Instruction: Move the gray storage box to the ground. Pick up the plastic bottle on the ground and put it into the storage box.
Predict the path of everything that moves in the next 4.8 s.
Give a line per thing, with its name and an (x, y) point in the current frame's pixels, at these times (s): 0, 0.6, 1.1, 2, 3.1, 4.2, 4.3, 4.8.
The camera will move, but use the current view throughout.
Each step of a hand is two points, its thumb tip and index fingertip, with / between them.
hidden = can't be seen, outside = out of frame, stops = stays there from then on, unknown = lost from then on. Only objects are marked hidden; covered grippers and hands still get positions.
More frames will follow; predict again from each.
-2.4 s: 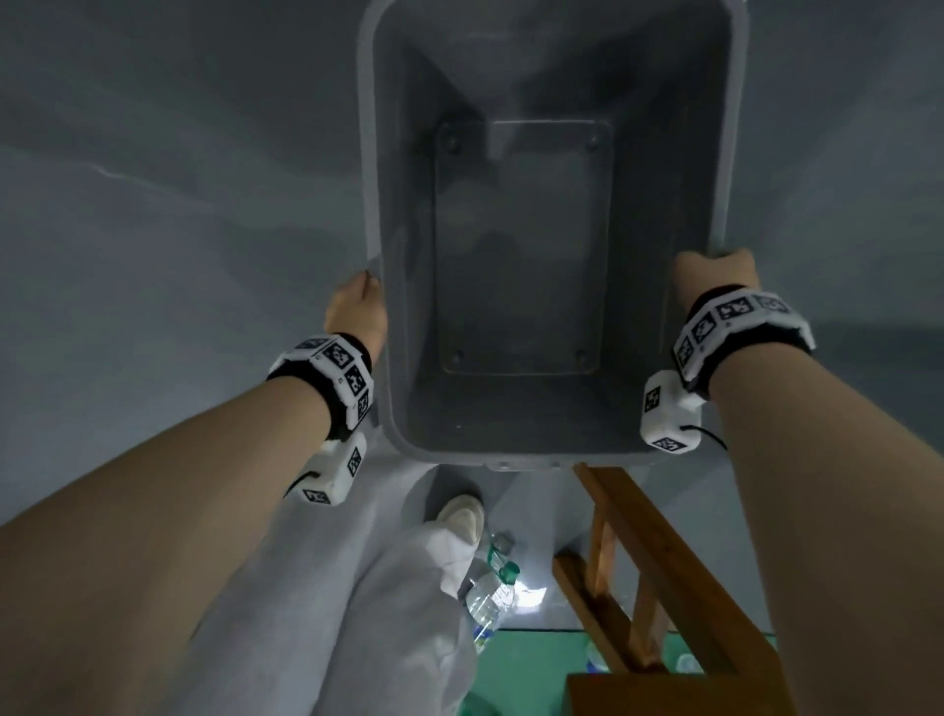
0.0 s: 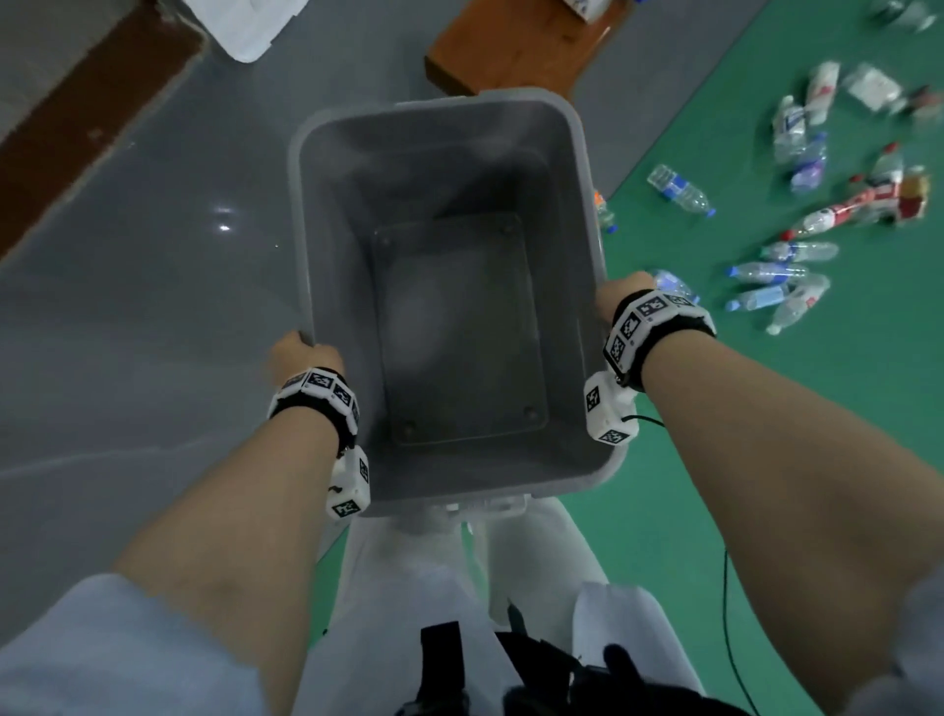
gray storage box: (454, 303) (745, 312) (887, 265) outside (802, 103) (714, 157) (715, 156) (724, 139)
left hand: (313, 350)/(311, 357) (642, 301)/(630, 303) (846, 210)/(824, 198) outside (821, 96)/(800, 98) (748, 135)/(722, 137) (751, 137)/(721, 138) (770, 182)/(764, 188)
right hand: (600, 312)/(610, 308) outside outside outside outside (865, 73)/(851, 73) (861, 75)/(852, 74) (851, 122)/(844, 105)

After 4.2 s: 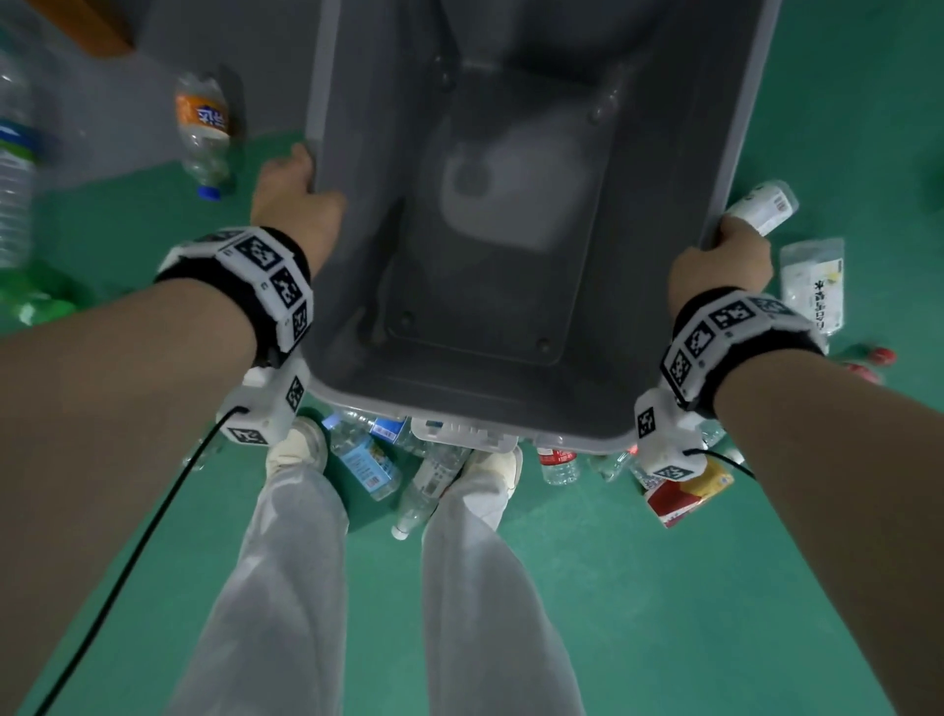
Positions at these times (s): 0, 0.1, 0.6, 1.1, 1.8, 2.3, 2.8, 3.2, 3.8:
gray storage box: (524, 207) (529, 207) (537, 185) (568, 213) (591, 198) stops
small bottle with light blue label: (363, 458) (363, 458) (363, 458) (363, 458) (363, 458) (335, 477) (251, 509) (208, 441) (432, 279)
clear bottle with blue label and blue cap: (386, 428) (386, 428) (386, 428) (386, 428) (367, 412) (369, 433) (314, 447) (378, 343) (529, 351)
left hand: (336, 194)/(310, 157) (343, 203)/(307, 155) (263, 335)/(281, 335) (292, 492)/(302, 485) (350, 465)/(332, 467) (348, 467)/(328, 473) (263, 513)/(228, 501) (241, 460)/(174, 426) (445, 329)/(402, 274)
right hand: (704, 256)/(699, 236) (696, 255)/(700, 238) (542, 341)/(584, 292) (351, 462)/(334, 449) (366, 446)/(374, 409) (346, 465)/(368, 429) (279, 518)/(304, 452) (349, 444)/(382, 357) (543, 373)/(535, 321)

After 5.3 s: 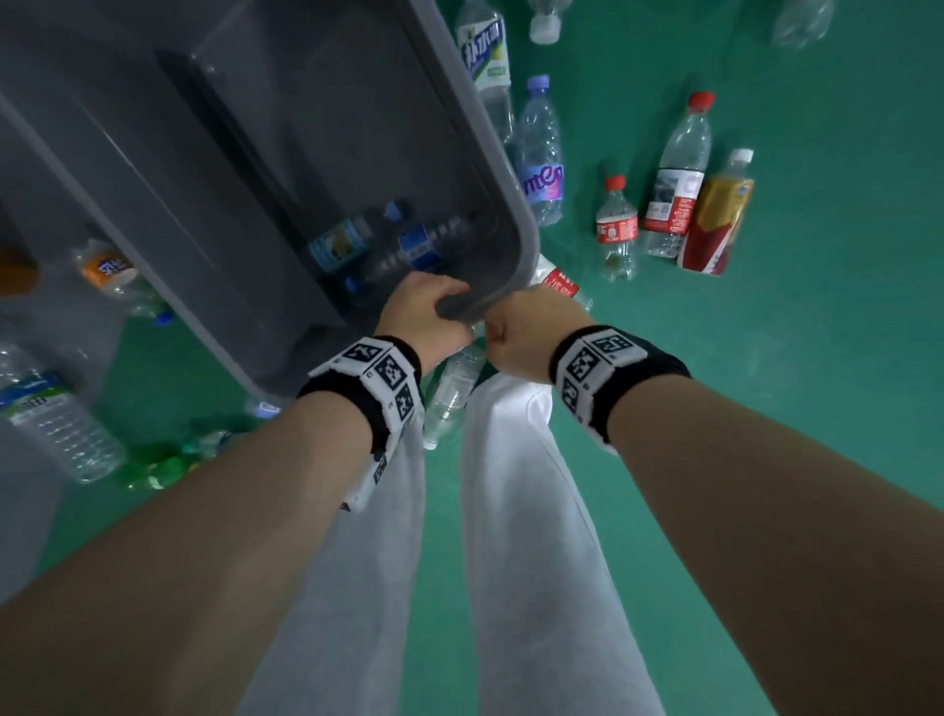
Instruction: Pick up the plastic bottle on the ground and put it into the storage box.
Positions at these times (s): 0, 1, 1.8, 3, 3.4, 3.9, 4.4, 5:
gray storage box: (280, 170) (295, 179) (315, 117) stops
clear bottle with white cap: (451, 393) (451, 393) (457, 370) (466, 389) (429, 421) (266, 251) (301, 174) (132, 112)
water bottle with green cap and blue-green label: (475, 316) (475, 316) (457, 326) (502, 311) (516, 296) (440, 215) (410, 188) (378, 160)
left hand: (467, 337)/(467, 290) (459, 232)/(472, 198) (439, 387)/(430, 382) (481, 412)/(453, 399) (442, 431)/(406, 404) (259, 275)/(222, 278) (283, 228)/(269, 209) (266, 410)/(285, 414)
right hand: (497, 335)/(505, 348) (520, 309)/(515, 311) (490, 325)/(475, 296) (508, 355)/(500, 296) (512, 371)/(516, 296) (433, 262)/(393, 188) (387, 249)/(357, 208) (303, 376)/(308, 367)

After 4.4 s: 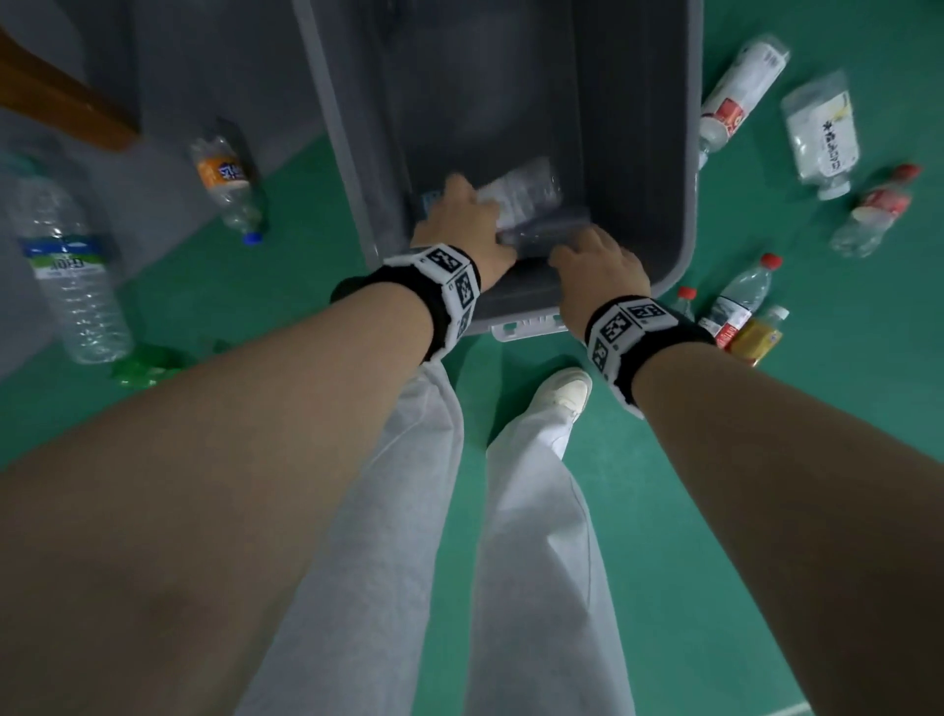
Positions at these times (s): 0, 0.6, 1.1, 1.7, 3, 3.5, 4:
clear bottle with white cap: (509, 199) (402, 78) stops
water bottle with green cap and blue-green label: (544, 232) (521, 194) stops
water bottle with green cap and blue-green label: (259, 386) (259, 386) (259, 386) (259, 386) (302, 335) (480, 194) (480, 120)
small bottle with purple label: (325, 358) (325, 358) (325, 358) (320, 369) (392, 358) (506, 245) (506, 241)
left hand: (511, 248)/(494, 224) (401, 380)/(406, 386) (271, 463)/(283, 473) (292, 413)/(273, 422) (333, 412)/(287, 404) (420, 283)/(394, 216) (450, 239)/(454, 229)
right hand: (574, 296)/(556, 251) (454, 364)/(447, 356) (347, 427)/(356, 425) (317, 390)/(334, 355) (344, 398)/(384, 350) (500, 269)/(524, 217) (538, 262)/(527, 246)

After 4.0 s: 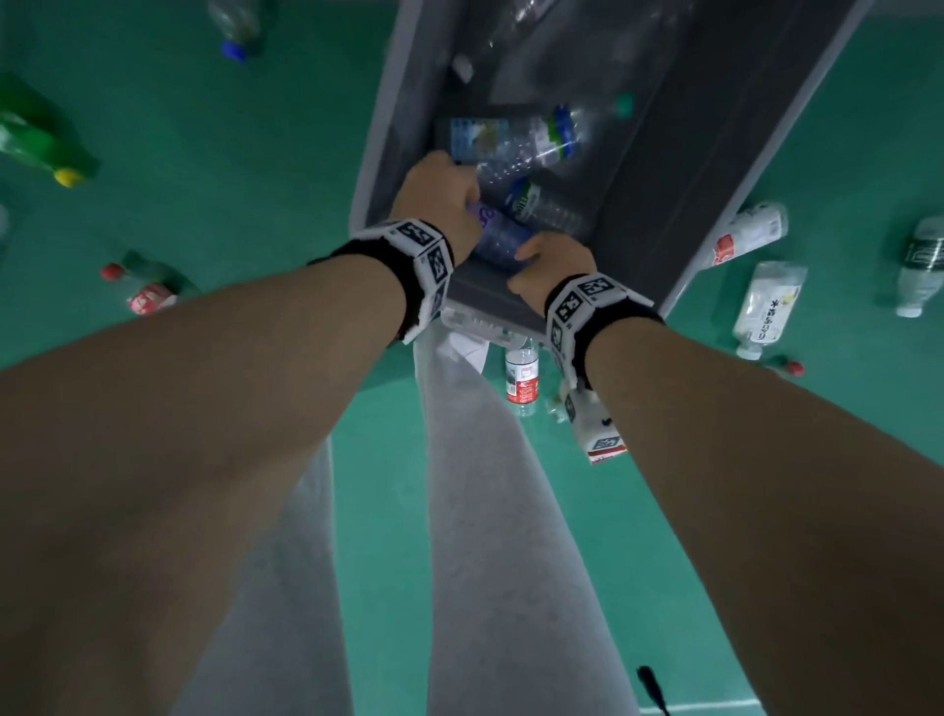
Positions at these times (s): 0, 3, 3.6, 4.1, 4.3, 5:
small bottle with purple label: (501, 236) (505, 201) stops
small Coca-Cola bottle with red cap: (147, 295) (259, 229) (231, 166) (519, 169) (509, 203) (577, 21)
clear bottle with blue label and blue cap: hidden (338, 153) (347, 123) (535, 252) (505, 271) (512, 240)
left hand: (461, 205)/(469, 197) (233, 256)/(200, 244) (190, 228)/(123, 177) (489, 230)/(470, 125) (478, 242)/(481, 173) (464, 238)/(470, 208)
right hand: (523, 277)/(521, 255) (300, 231)/(327, 206) (340, 269)/(366, 177) (563, 313)/(584, 253) (554, 308)/(547, 252) (550, 308)/(540, 264)

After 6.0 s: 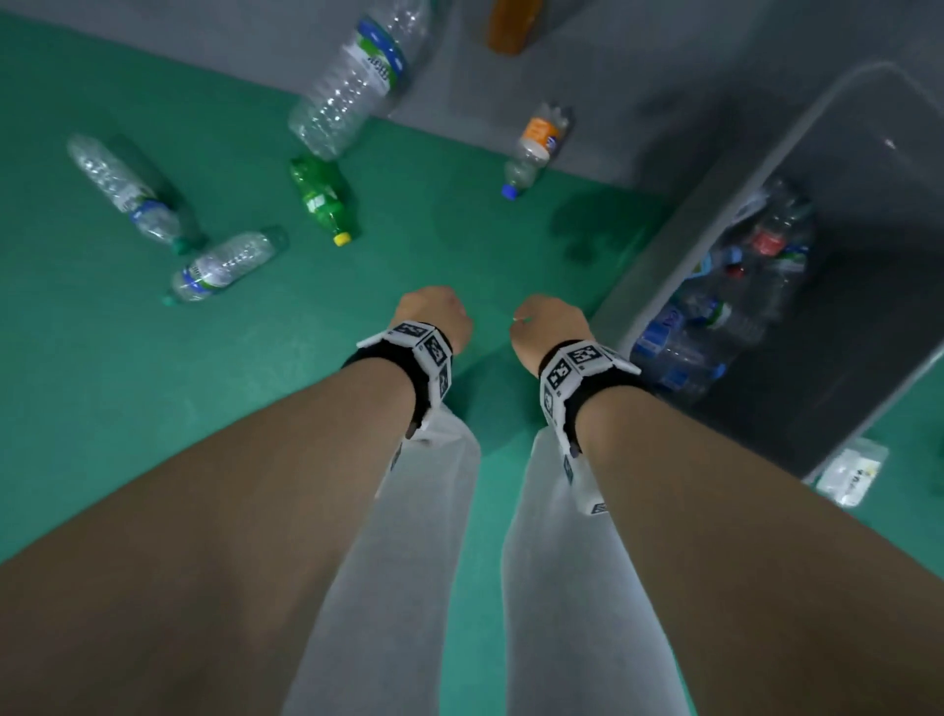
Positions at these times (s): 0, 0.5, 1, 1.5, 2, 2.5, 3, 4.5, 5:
green Sprite bottle with yellow cap: (320, 198) (320, 198) (320, 198) (317, 195) (329, 210) (351, 207) (395, 174) (754, 358) (754, 358)
Fanta bottle with orange label: (535, 148) (535, 148) (535, 148) (529, 140) (428, 129) (428, 145) (488, 183) (760, 379) (760, 379)
left hand: (450, 309)/(451, 314) (407, 243)/(412, 260) (412, 175)/(417, 186) (353, 183)/(352, 176) (335, 202)/(346, 204) (344, 196)/(364, 194) (381, 171)/(403, 186) (804, 404)/(776, 405) (725, 325)/(718, 337)
right hand: (521, 323)/(520, 325) (504, 219)/(507, 243) (503, 159)/(509, 131) (483, 171)/(499, 156) (410, 151)/(411, 150) (415, 166)/(413, 163) (474, 199)/(500, 162) (783, 419)/(792, 415) (746, 337)/(744, 325)

